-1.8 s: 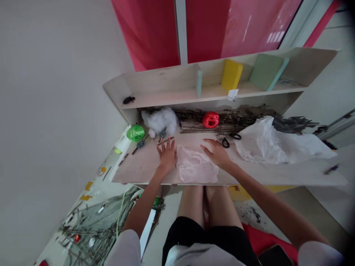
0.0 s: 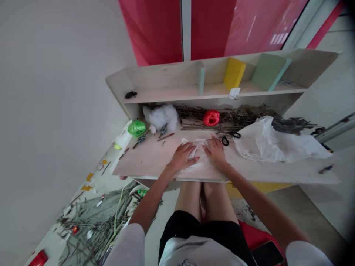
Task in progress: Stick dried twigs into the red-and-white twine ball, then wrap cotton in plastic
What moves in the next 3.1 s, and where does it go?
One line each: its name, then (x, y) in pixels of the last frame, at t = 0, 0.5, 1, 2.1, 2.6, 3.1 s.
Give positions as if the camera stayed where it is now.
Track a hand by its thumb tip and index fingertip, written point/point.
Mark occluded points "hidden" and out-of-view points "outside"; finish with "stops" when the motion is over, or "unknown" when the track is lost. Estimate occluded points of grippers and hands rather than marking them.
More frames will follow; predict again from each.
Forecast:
left hand: (198, 159)/(196, 147) (200, 164)/(196, 145) (198, 160)/(193, 143) (174, 141)/(176, 136) (177, 126)/(172, 120) (172, 126)/(170, 126)
right hand: (204, 145)/(206, 140) (216, 137)/(215, 132) (197, 153)/(198, 143) (218, 128)/(216, 125) (218, 127)/(214, 129) (214, 128)/(209, 133)

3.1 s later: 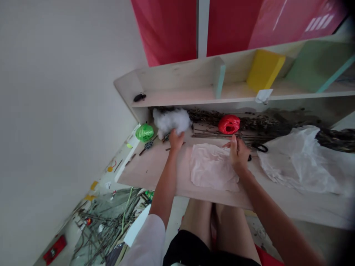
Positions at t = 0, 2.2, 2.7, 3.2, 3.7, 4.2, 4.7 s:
small tuft of white cotton: hidden hidden hidden (187, 136) (224, 132) (206, 140) (210, 141)
left hand: (181, 132)/(179, 132) (180, 130)/(182, 128) (165, 129)/(182, 126) (162, 128)/(170, 125) (185, 126)/(185, 126) (204, 137)/(203, 133) (208, 139)/(207, 134)
right hand: (233, 140)/(227, 145) (187, 128)/(185, 128) (179, 134)/(179, 127) (192, 141)/(190, 137) (228, 135)/(227, 130) (217, 144)/(215, 132) (215, 140)/(217, 138)

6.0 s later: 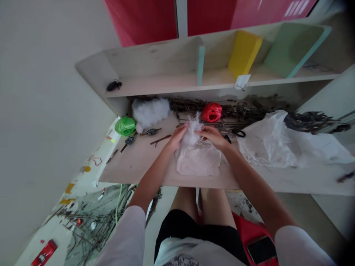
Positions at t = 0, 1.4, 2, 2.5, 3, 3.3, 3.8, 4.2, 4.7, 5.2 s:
small tuft of white cotton: (191, 133) (193, 136) (192, 136) (193, 134) (196, 131) (196, 125) (197, 128) (198, 128) (194, 144) (194, 145)
left hand: (188, 125)/(190, 124) (193, 128)/(190, 130) (193, 128)/(190, 130) (190, 124)/(188, 128) (192, 125)/(188, 126) (201, 135)/(195, 127) (197, 138)/(193, 128) (190, 133)/(187, 123) (183, 126)/(183, 122) (183, 123)/(183, 122)
right hand: (196, 133)/(202, 135) (195, 136)/(201, 135) (194, 136)/(199, 135) (195, 137)/(201, 135) (197, 134)/(201, 134) (198, 129)/(200, 128) (196, 133)/(198, 132) (204, 127)/(205, 129) (196, 142)/(196, 139) (196, 145)/(193, 139)

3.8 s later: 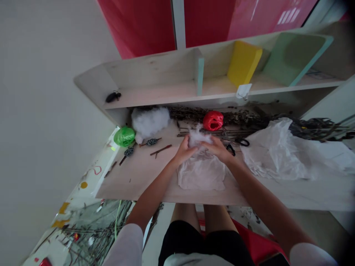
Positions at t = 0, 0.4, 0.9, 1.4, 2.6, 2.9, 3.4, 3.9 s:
small tuft of white cotton: (199, 138) (200, 138) (196, 155) (196, 155) (198, 154) (198, 154) (192, 161) (195, 154)
left hand: (199, 148)/(195, 137) (191, 142)/(188, 132) (184, 136)/(184, 131) (184, 133)/(184, 132) (185, 133)/(186, 134) (185, 132)/(185, 134) (178, 131)/(178, 132) (185, 132)/(185, 134)
right hand: (198, 142)/(200, 141) (206, 136)/(207, 138) (199, 152)/(198, 149) (198, 155)/(195, 148) (204, 139)/(203, 135) (204, 138)/(203, 135) (186, 167)/(185, 150) (190, 160)/(190, 142)

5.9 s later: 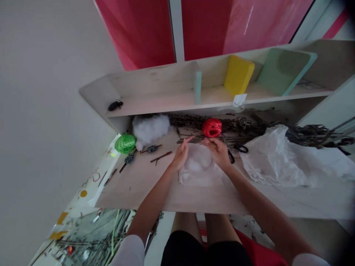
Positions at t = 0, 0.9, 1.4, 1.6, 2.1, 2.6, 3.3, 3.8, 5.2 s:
small tuft of white cotton: (199, 157) (196, 159) (195, 162) (195, 165) (196, 161) (195, 162) (197, 164) stops
left hand: (185, 140)/(193, 138) (178, 136)/(190, 137) (188, 139)/(188, 148) (197, 146)/(196, 156) (187, 141)/(187, 149) (193, 147)/(192, 152) (195, 165)/(197, 157) (194, 168)/(197, 160) (200, 157)/(197, 157)
right hand: (207, 141)/(204, 142) (189, 160)/(188, 150) (194, 166)/(195, 161) (194, 170)/(196, 162) (198, 150)/(201, 155) (196, 166)/(198, 161) (198, 162)/(199, 161) (203, 164)/(201, 161) (201, 157)/(204, 163)

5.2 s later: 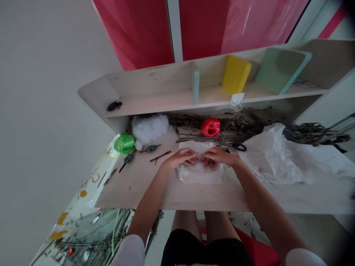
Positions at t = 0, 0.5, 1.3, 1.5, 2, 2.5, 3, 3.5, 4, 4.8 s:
left hand: (199, 155)/(196, 156) (207, 163)/(210, 151) (207, 164)/(210, 155) (207, 164)/(208, 154) (207, 161)/(209, 151) unknown
right hand: (200, 156)/(203, 162) (210, 135)/(209, 142) (209, 136)/(206, 146) (207, 137)/(206, 147) (211, 138)/(208, 148) (217, 137)/(211, 147) (211, 140)/(207, 150) (219, 135)/(210, 146) (225, 133)/(213, 143) (227, 132)/(217, 143)

